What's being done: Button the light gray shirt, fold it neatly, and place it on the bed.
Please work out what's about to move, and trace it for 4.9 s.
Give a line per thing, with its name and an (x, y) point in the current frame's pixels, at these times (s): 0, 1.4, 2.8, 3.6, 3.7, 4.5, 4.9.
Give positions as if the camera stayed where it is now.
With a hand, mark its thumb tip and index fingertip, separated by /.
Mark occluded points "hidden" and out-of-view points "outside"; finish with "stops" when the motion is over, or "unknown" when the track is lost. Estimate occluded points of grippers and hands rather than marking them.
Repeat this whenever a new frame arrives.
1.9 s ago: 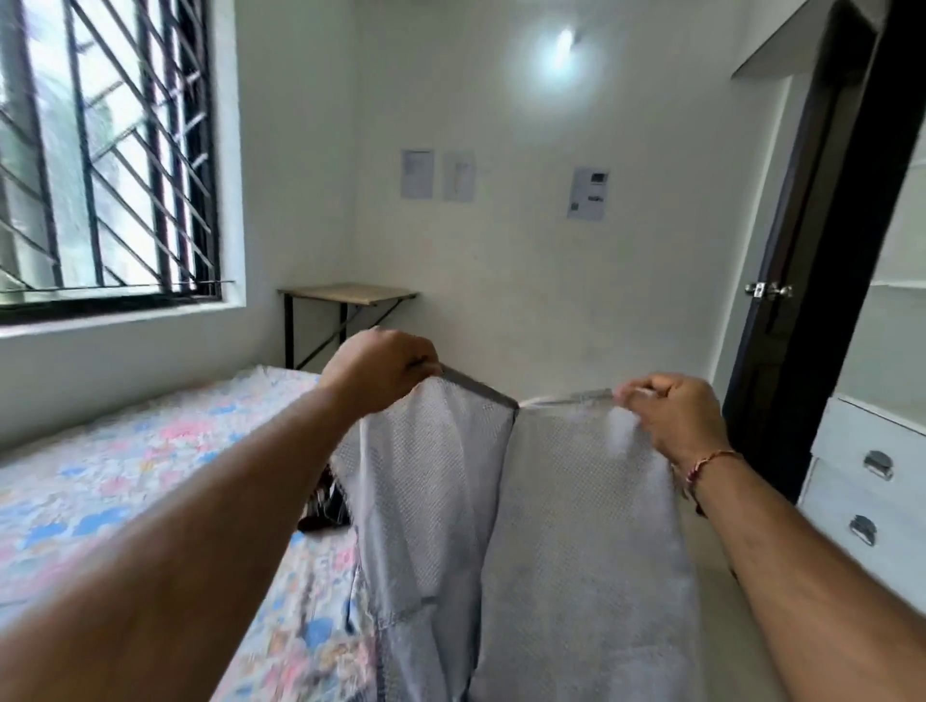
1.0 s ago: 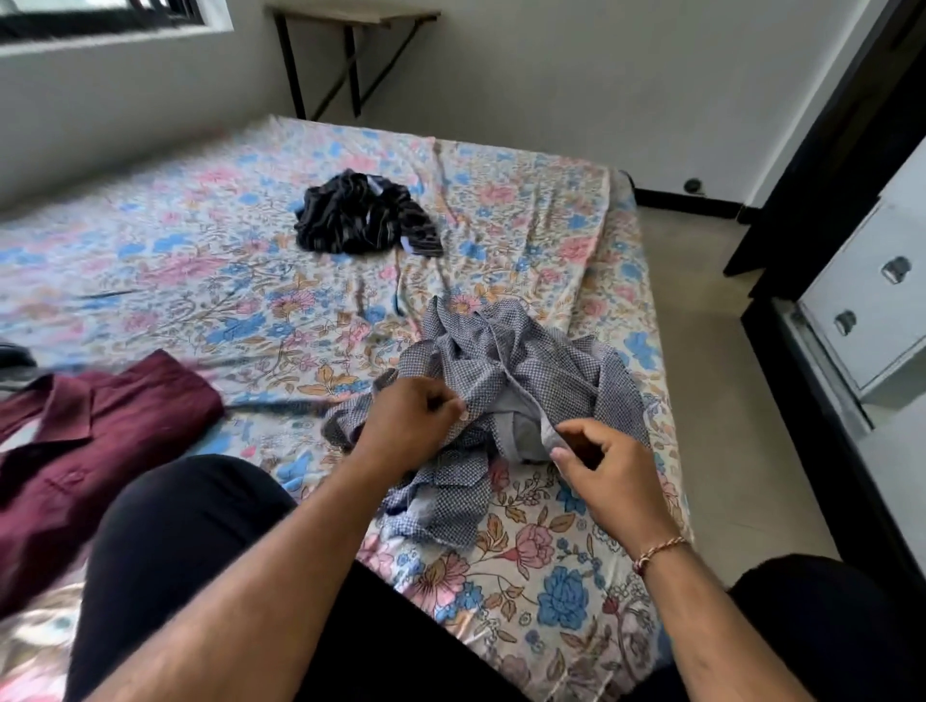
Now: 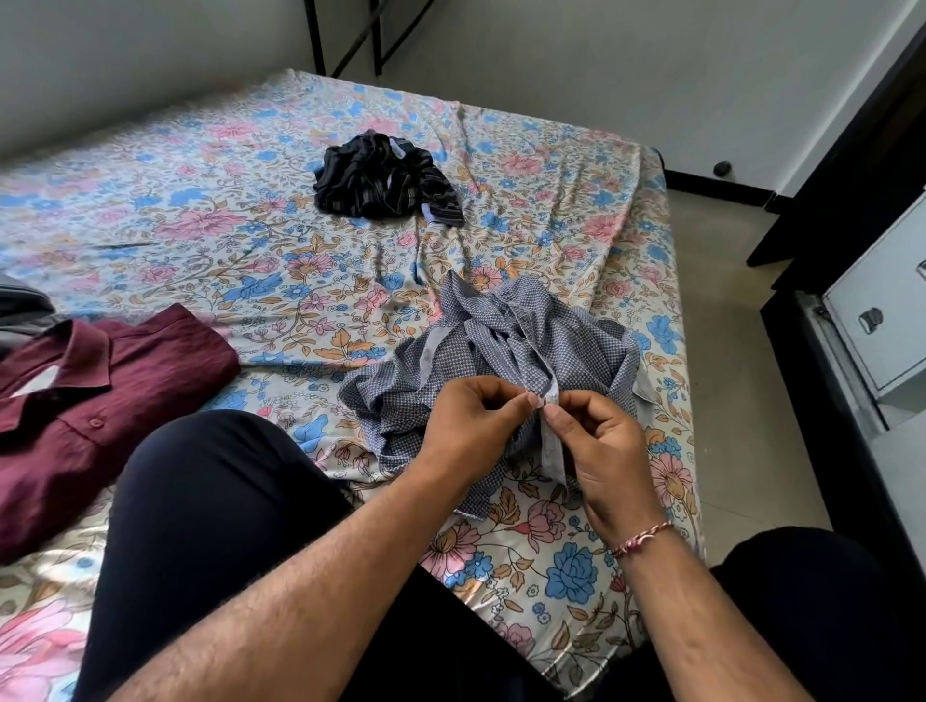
light gray checked shirt: (506, 362) (505, 365) (518, 375) (527, 378) (539, 372) (525, 340) (517, 330)
left hand: (534, 398)/(531, 409) (525, 400)/(528, 408) (496, 352)/(494, 347) (473, 310)/(483, 298) (509, 340)/(515, 328) (534, 370)/(544, 363) (544, 378)/(547, 351)
right hand: (549, 412)/(549, 404) (534, 418)/(539, 396) (561, 413)/(562, 410) (622, 392)/(616, 367) (613, 392)/(612, 367) (567, 387)/(566, 363) (564, 396)/(565, 377)

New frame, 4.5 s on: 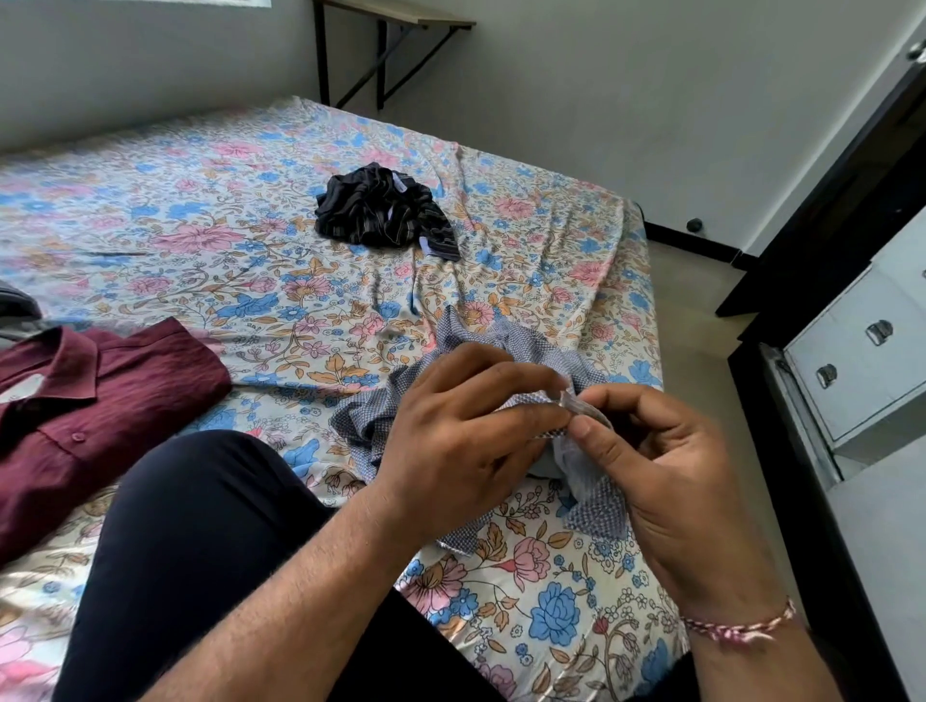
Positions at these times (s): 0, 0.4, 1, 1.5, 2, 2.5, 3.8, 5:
light gray checked shirt: (535, 384) (527, 373) (512, 369) (517, 414) (537, 465) (508, 462) (451, 417) (443, 368)
left hand: (542, 412)/(550, 406) (549, 421)/(552, 394) (545, 408)/(525, 401) (506, 490)/(492, 468) (504, 486)/(503, 474) (485, 366)/(473, 348) (305, 252)/(316, 260) (357, 267)/(346, 280)
right hand: (575, 432)/(574, 408) (569, 439)/(571, 421) (553, 434)/(563, 428) (577, 491)/(557, 482) (568, 347)/(586, 325) (569, 354)/(562, 339) (533, 302)/(526, 315) (517, 248)/(512, 220)

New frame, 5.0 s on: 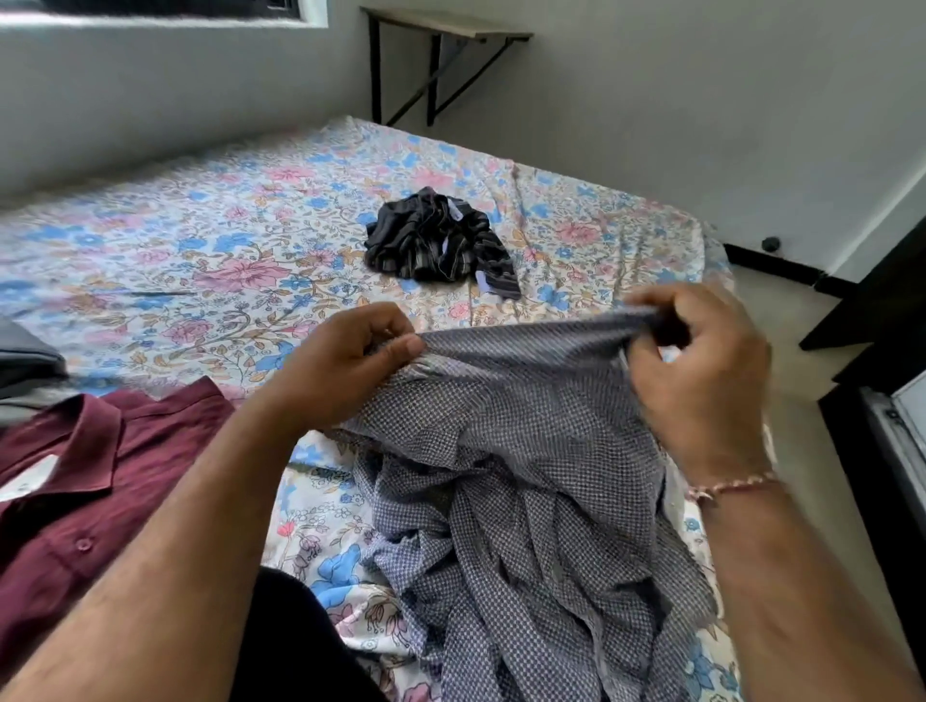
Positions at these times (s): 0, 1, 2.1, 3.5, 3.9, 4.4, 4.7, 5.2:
light gray checked shirt: (528, 485) (508, 525) (544, 531) (647, 123) outside (537, 370) (558, 425) (538, 405)
left hand: (418, 341)/(404, 356) (475, 451)/(488, 415) (421, 366)/(421, 364) outside outside unknown
right hand: (632, 324)/(627, 289) (622, 484)/(599, 424) (729, 496)/(725, 472) (901, 40)/(884, 30) outside (771, 553)/(744, 511) (822, 623)/(795, 570) (612, 474)/(628, 435)

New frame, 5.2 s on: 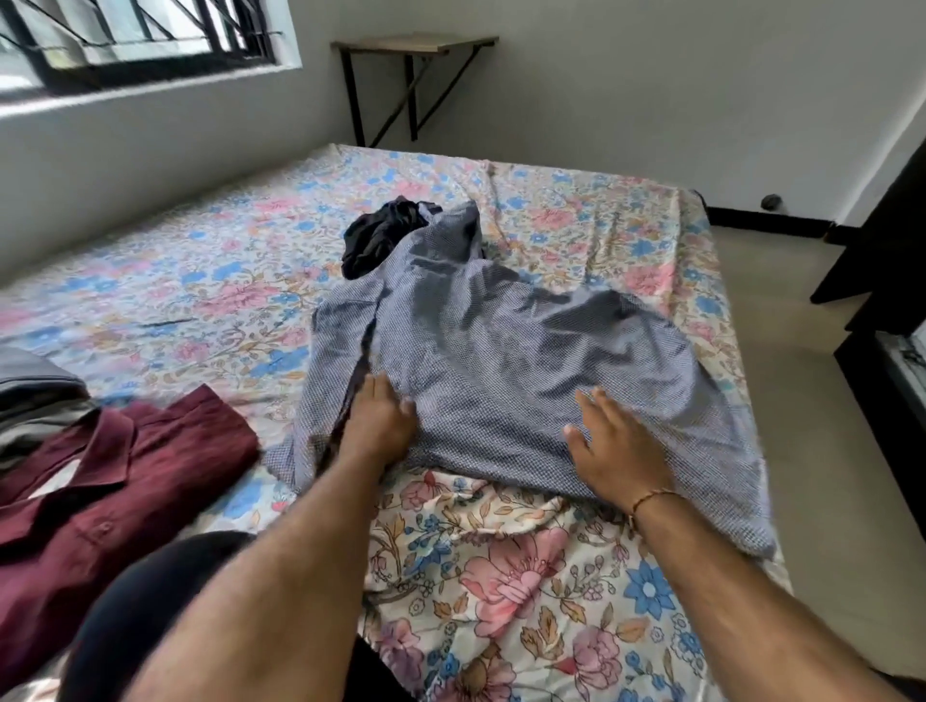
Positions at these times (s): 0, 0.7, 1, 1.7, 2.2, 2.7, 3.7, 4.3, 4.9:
light gray checked shirt: (499, 376) (513, 383) (513, 393) (494, 352) (509, 326) (505, 327) (507, 403) (499, 407) (469, 397)
left hand: (411, 402)/(392, 384) (488, 400)/(471, 360) (403, 401)/(383, 358) (333, 372)/(340, 374) (453, 362)/(467, 316) (404, 354)/(423, 328) (323, 382)/(311, 318) (283, 397)/(269, 409) (97, 341)/(115, 324)
right hand: (569, 429)/(586, 393) (582, 420)/(600, 383) (635, 437)/(655, 397) (704, 435)/(703, 427) (617, 404)/(621, 354) (668, 404)/(596, 361) (488, 485)/(472, 421) (357, 463)/(361, 415) (350, 430)/(363, 412)

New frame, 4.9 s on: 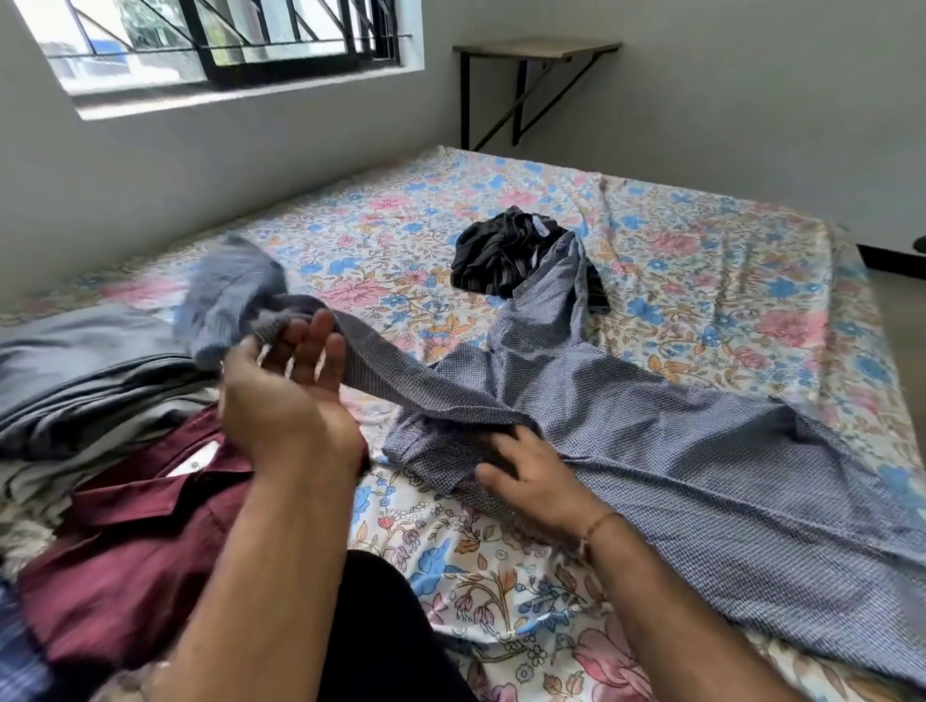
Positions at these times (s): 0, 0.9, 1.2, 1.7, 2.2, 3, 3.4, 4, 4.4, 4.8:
light gray checked shirt: (622, 456) (662, 483) (645, 469) (654, 470) (655, 480) (647, 458) (657, 495) (649, 510) (642, 506) (652, 508)
left hand: (271, 347)/(287, 331) (510, 464)/(538, 437) (543, 453)/(539, 433) (520, 488)/(548, 435) (560, 479)/(581, 406) (476, 461)/(541, 436) (517, 545)/(527, 488) (645, 418)/(629, 377) (631, 395)/(620, 375) (595, 382)/(589, 378)
right hand: (476, 463)/(483, 441) (725, 575)/(707, 546) (842, 566)/(860, 534) outside outside (886, 634)/(797, 526) (870, 659)/(821, 593) (857, 439)/(843, 434) (817, 417)/(807, 396) (843, 460)/(877, 466)

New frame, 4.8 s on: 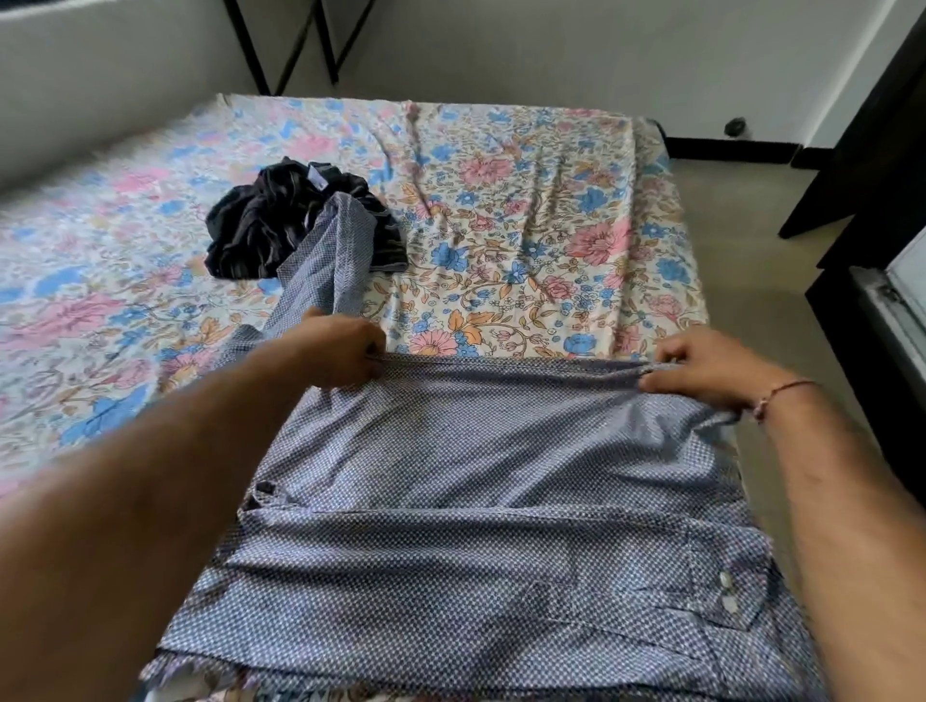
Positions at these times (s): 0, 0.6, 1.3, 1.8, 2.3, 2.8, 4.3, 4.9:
light gray checked shirt: (456, 499) (445, 508) (387, 584) (389, 541) (392, 553) (367, 561) (390, 565) (390, 555)
left hand: (381, 363)/(375, 360) (335, 355)/(343, 341) (248, 539)/(253, 501) (657, 576)/(637, 484) (761, 610)/(744, 505) (172, 424)/(182, 398) (277, 534)/(301, 414) (674, 626)/(630, 499)
right hand: (633, 388)/(661, 388) (609, 371)/(601, 363) (729, 527)/(715, 502) (751, 491)/(737, 502) (749, 487)/(727, 451) (326, 408)/(316, 396) (706, 488)/(720, 469) (684, 480)/(709, 506)

